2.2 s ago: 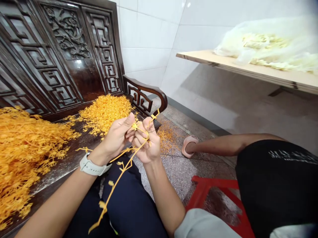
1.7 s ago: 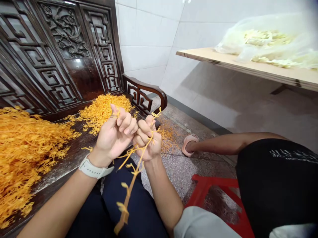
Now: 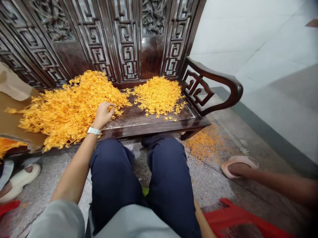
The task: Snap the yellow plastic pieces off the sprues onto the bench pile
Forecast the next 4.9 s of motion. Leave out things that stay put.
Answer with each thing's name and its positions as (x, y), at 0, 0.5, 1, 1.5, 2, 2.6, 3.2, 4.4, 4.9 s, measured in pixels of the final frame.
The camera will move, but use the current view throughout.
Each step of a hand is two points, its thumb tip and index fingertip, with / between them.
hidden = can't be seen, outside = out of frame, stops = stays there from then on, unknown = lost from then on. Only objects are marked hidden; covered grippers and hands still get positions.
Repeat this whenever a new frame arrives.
yellow plastic sprue with flower pieces: hidden hidden hidden (134, 115) (163, 116) (163, 117) (154, 116) (145, 117) (151, 114)
left hand: (114, 109)/(115, 108) (96, 87)/(90, 84) unknown

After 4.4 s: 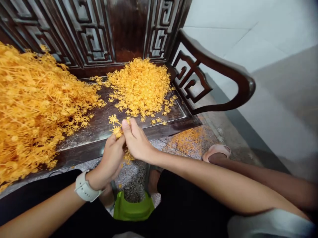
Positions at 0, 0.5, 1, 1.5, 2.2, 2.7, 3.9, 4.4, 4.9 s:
yellow plastic sprue with flower pieces: (123, 138) (132, 135) (133, 141) (126, 142) (131, 147) (137, 158) (113, 159) (127, 156) (124, 160)
right hand: (122, 122)/(126, 130) (127, 114)/(137, 125) (128, 121)/(139, 130) (122, 118)/(129, 128) (118, 119)/(127, 132) (123, 118)/(131, 130) (149, 100)/(146, 105) (120, 140)/(126, 144) (122, 141)/(129, 144)

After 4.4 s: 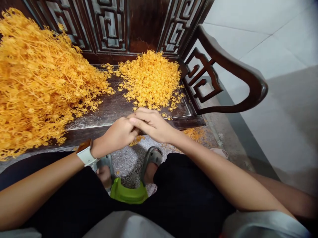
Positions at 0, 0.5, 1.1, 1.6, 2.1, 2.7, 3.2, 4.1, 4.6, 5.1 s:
yellow plastic sprue with flower pieces: (133, 139) (131, 141) (127, 136) (128, 136) (127, 143) (126, 131) (139, 135) (205, 110) (179, 128) (180, 133)
left hand: (136, 127)/(138, 131) (140, 129)/(139, 134) (148, 121)/(140, 128) (146, 123)/(140, 132) (153, 119)/(148, 129) (134, 105)/(136, 104) (146, 109)/(138, 106) (158, 120)/(157, 123) (155, 98)/(149, 70) unknown
right hand: (131, 121)/(134, 128) (134, 121)/(138, 128) (147, 107)/(152, 113) (159, 98)/(164, 93) (154, 93)/(160, 98) (147, 103)/(149, 107) (140, 106)/(145, 112) (204, 85)/(207, 94) (188, 92)/(185, 100) (185, 105)/(176, 106)

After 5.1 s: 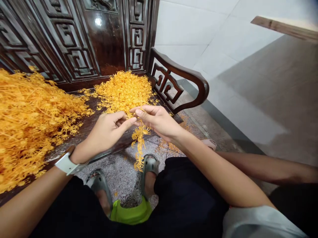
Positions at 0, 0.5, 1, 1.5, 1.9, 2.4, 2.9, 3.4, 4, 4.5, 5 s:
yellow plastic sprue with flower pieces: (140, 135) (127, 140) (143, 144) (143, 144) (125, 145) (83, 174) (72, 163) (77, 167) (77, 140) (86, 128) (102, 125)
right hand: (135, 113)/(134, 114) (127, 145)/(128, 139) (133, 131)/(134, 127) (128, 116)/(129, 113) (115, 133)/(124, 132) (115, 150)/(110, 160) (102, 130)/(95, 140) (134, 106)/(132, 106) (102, 143)/(100, 136) (98, 108)/(101, 117) (112, 93)/(120, 106)

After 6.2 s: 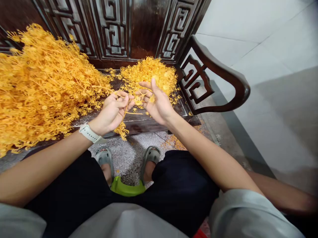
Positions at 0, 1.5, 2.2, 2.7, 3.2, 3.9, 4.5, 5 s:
yellow plastic sprue with flower pieces: (129, 107) (134, 117) (138, 124) (138, 120) (140, 116) (130, 112) (121, 99) (125, 107)
left hand: (132, 100)/(126, 97) (143, 123)/(137, 130) (144, 137)/(128, 141) (143, 132)/(128, 133) (150, 120)/(137, 127) (136, 88)/(135, 89) (124, 79)/(120, 78) (139, 91)/(132, 102)
right hand: (149, 79)/(136, 85) (167, 78)/(160, 88) (178, 73)/(175, 88) (161, 91)/(165, 93) (146, 94)/(152, 102) (156, 98)/(156, 100) (124, 106)/(133, 109) (130, 94)/(139, 104)

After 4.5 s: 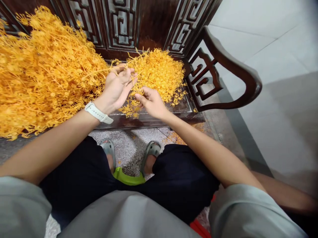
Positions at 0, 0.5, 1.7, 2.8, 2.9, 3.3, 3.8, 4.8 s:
yellow plastic sprue with flower pieces: (129, 89) (133, 98) (124, 86) (135, 110) (133, 100) (126, 93) (121, 85) (123, 82)
left hand: (133, 68)/(129, 66) (148, 81)/(140, 93) (140, 83)/(134, 93) (157, 104)/(140, 111) (154, 102)/(138, 110) (148, 91)/(143, 97) (139, 78)/(135, 88) (140, 74)/(134, 83)
right hand: (132, 95)/(140, 100) (139, 84)/(147, 95) (169, 83)/(175, 92) (169, 64)/(176, 77) (172, 73)/(180, 82) (169, 77)/(168, 83) (141, 71)/(140, 89) (159, 70)/(153, 79)

